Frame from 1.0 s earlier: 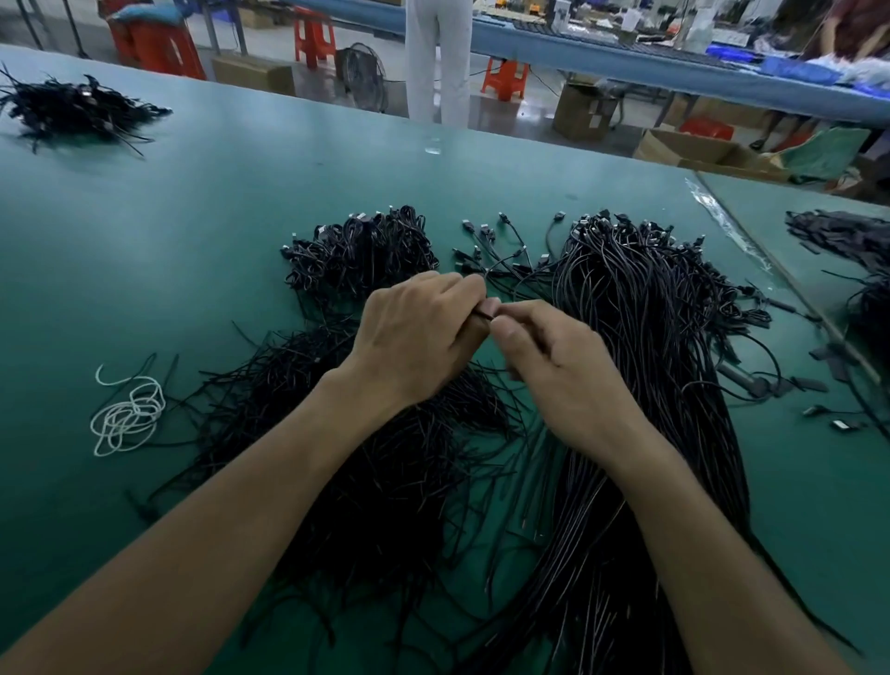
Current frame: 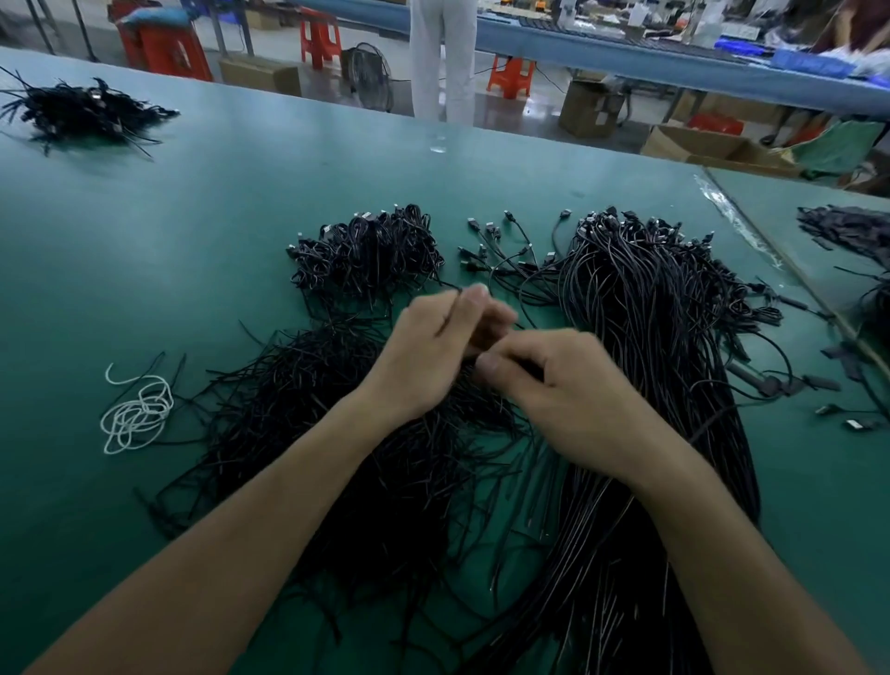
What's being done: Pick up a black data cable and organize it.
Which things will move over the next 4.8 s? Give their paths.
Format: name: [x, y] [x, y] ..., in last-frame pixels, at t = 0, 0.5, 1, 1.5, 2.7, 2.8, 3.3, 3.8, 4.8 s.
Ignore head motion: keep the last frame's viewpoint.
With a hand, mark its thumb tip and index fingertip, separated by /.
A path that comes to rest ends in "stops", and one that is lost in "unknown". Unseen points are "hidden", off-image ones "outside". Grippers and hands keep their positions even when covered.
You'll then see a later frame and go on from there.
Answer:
black USB data cable: [476, 356] [423, 415] [453, 418] [441, 348] [467, 387] [449, 384] [428, 359] [458, 373] [450, 348]
left hand: [473, 284]/[507, 325] [477, 288]/[453, 337] [491, 321]/[509, 402] [438, 278]/[484, 301] [468, 342]/[486, 407] [455, 339]/[457, 403] [411, 312]/[438, 387] [470, 335]/[469, 352] [434, 299]/[493, 305]
right hand: [477, 357]/[479, 387] [498, 328]/[488, 361] [484, 346]/[495, 360] [467, 411]/[456, 431] [511, 310]/[499, 355] [522, 349]/[524, 389] [534, 413]/[539, 421] [492, 342]/[484, 351] [457, 354]/[458, 354]

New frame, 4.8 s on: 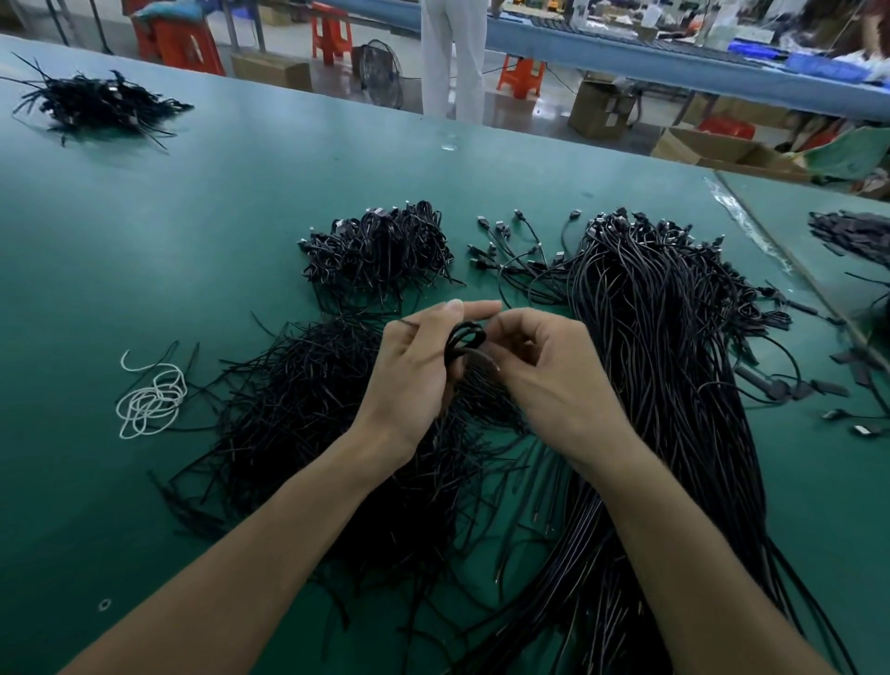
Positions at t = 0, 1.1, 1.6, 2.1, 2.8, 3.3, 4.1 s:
black USB data cable: [462, 342] [452, 385] [458, 392] [478, 418] [490, 379] [499, 347] [499, 344]
black twist tie: [483, 358] hidden hidden hidden hidden [505, 355] hidden
left hand: [448, 293]/[505, 301] [474, 322]/[459, 392] [487, 362]/[462, 393] [506, 458]/[520, 449] [503, 369]/[521, 351] [461, 346]/[492, 323] [504, 352]/[474, 349]
right hand: [469, 349]/[470, 349] [478, 383]/[466, 380] [484, 387]/[471, 380] [467, 403]/[465, 374] [503, 340]/[500, 350] [498, 357]/[485, 373] [506, 332]/[502, 337]

